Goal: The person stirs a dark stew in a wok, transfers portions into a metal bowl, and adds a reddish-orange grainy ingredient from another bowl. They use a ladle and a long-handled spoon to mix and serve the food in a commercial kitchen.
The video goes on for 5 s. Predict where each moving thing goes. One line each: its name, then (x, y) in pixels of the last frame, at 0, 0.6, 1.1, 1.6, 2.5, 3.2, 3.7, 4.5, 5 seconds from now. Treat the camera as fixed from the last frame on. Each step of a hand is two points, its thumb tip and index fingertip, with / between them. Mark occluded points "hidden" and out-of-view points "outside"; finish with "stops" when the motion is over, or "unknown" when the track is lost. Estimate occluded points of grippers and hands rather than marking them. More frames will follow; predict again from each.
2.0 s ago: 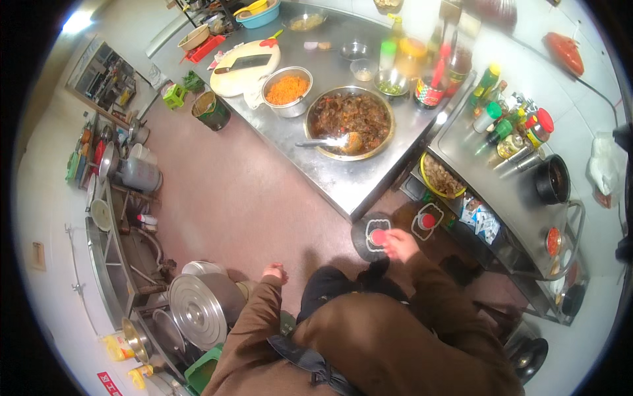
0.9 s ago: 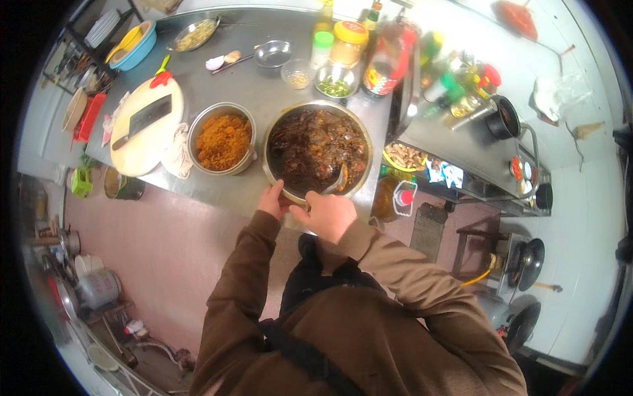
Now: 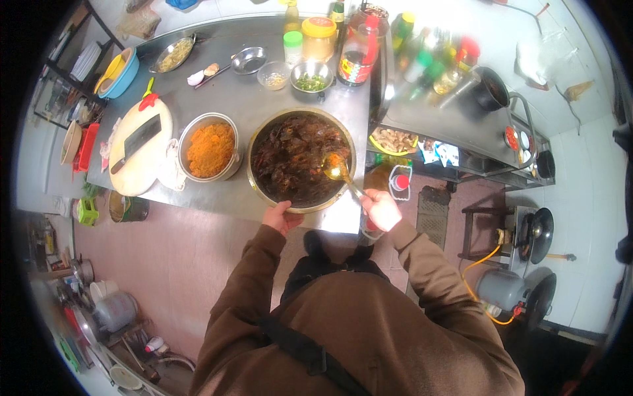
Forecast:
metal serving spoon: (344, 176) (342, 157) (337, 155) (339, 159) (339, 159) (345, 152) (337, 163) (327, 159) (327, 159)
left hand: (287, 202)/(294, 201) (273, 194)/(283, 192) (271, 195)/(282, 194) (272, 193)/(282, 191) (284, 190)/(287, 189) (290, 194)/(293, 193) (281, 217)/(284, 211) (283, 280)/(285, 273) (217, 316)/(221, 311)
right hand: (363, 199)/(359, 198) (362, 190)/(362, 179) (356, 191)/(352, 174) (359, 194)/(356, 179) (358, 182)/(359, 168) (368, 174)/(370, 172) (359, 181)/(363, 183) (350, 168)/(349, 171) (300, 216)/(307, 216)

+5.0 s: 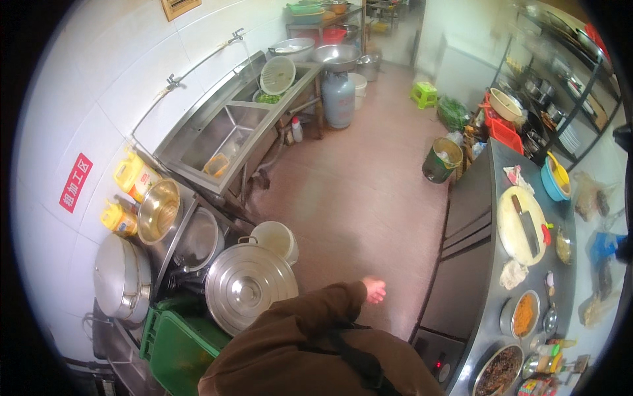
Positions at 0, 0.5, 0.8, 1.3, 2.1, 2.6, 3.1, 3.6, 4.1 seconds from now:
left hand: (384, 283)/(384, 286) (361, 240)/(363, 244) (309, 215)/(310, 219) (286, 221)/(288, 223) (276, 218)/(278, 220) (284, 196)/(283, 201) (298, 201)/(297, 206) (294, 193)/(293, 198) (295, 191)/(294, 196)
right hand: (448, 368)/(442, 370) (435, 312)/(432, 317) (430, 250)/(430, 252) (370, 145)/(370, 147) (284, 70)/(283, 71) (236, 33)/(237, 27) (232, 37)/(237, 35) stops

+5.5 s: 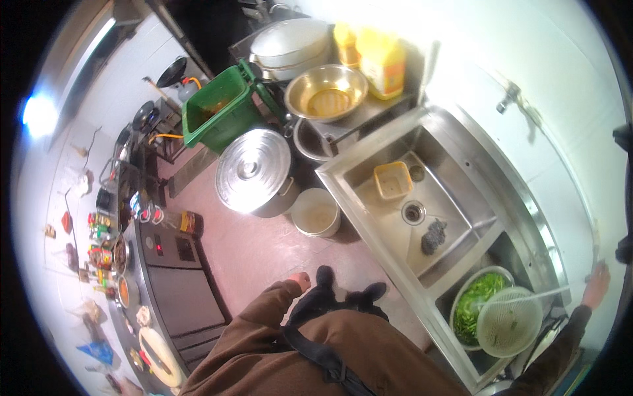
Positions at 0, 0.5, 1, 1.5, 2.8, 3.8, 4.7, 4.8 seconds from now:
large metal bowl: (120, 256) (120, 256) (120, 256) (120, 256) (127, 246) (126, 139) (139, 123) (137, 120)
metal serving spoon: hidden hidden (123, 239) (123, 239) (123, 239) (139, 137) (155, 124) (155, 124)
left hand: (309, 283)/(308, 282) (278, 282)/(279, 280) (216, 262)/(219, 263) (169, 254)/(172, 254) (134, 256)/(135, 256) (122, 152)/(126, 150) (131, 125)/(130, 127) (130, 122)/(129, 124)

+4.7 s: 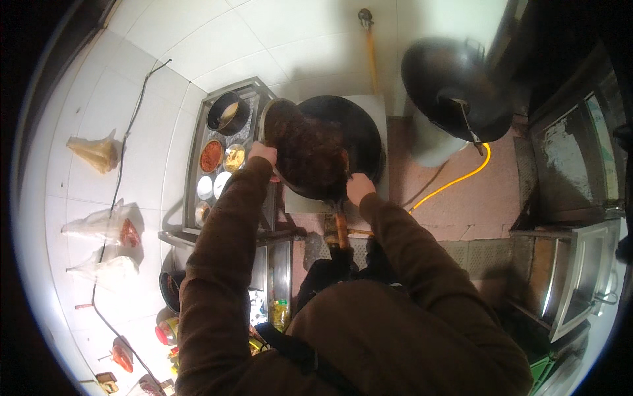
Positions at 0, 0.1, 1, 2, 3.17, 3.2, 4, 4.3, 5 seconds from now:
large metal bowl: (300, 147) (297, 140) (299, 123) (269, 149) (212, 306) (212, 311) (209, 322) stops
metal serving spoon: (346, 166) (346, 166) (322, 113) (342, 142) (216, 312) (217, 313) (213, 322) stops
left hand: (272, 151)/(266, 147) (271, 143)/(263, 137) (278, 155)/(259, 131) (270, 183)/(266, 172) (236, 322)/(236, 313) (236, 326)/(236, 317) (243, 338)/(251, 328) (277, 322)/(282, 319) (334, 249)/(335, 246)
right hand: (349, 180)/(350, 182) (351, 180)/(352, 181) (342, 131)/(343, 127) (356, 158)/(365, 166) (239, 304)/(248, 305) (238, 306)/(246, 305) (230, 307)/(237, 305) (297, 254)/(300, 249) (370, 200)/(364, 205)

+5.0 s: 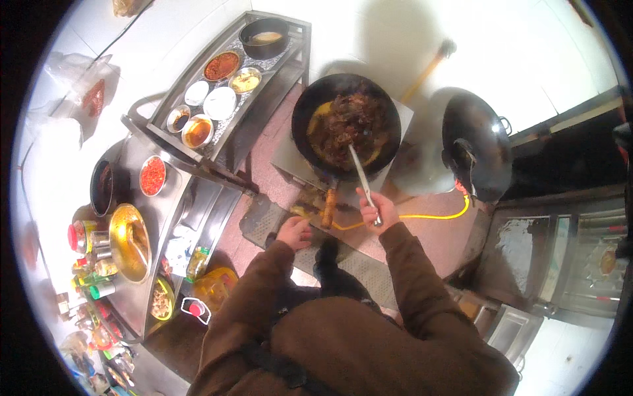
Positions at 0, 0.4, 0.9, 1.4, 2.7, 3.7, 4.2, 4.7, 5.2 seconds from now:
long-handled metal ladle: (361, 176) (369, 178) (378, 145) (382, 163) (369, 129) (377, 155) (372, 161) (348, 142) (393, 160)
left hand: (306, 222)/(304, 219) (345, 210)/(341, 212) (343, 213)/(340, 213) (343, 205)/(339, 208) stops
right hand: (371, 192)/(363, 194) (372, 207)/(371, 205) (391, 201)/(397, 185) (410, 225)/(414, 211) (382, 164)/(382, 171) (405, 201)/(405, 196) (386, 186)/(379, 189) (371, 177)/(370, 178) (432, 219)/(431, 212)

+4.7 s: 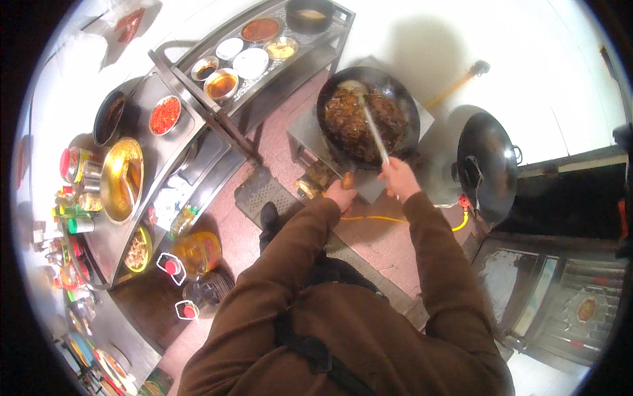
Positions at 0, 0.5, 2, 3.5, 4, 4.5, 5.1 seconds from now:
long-handled metal ladle: (372, 127) (413, 153) (396, 151) (416, 165) (413, 134) (406, 127) (399, 153)
right hand: (387, 165)/(385, 167) (439, 218)/(438, 212) (405, 182)/(396, 184) (439, 213)/(440, 206) (411, 175)/(407, 178) (408, 166)/(402, 171) (426, 211)/(428, 200)

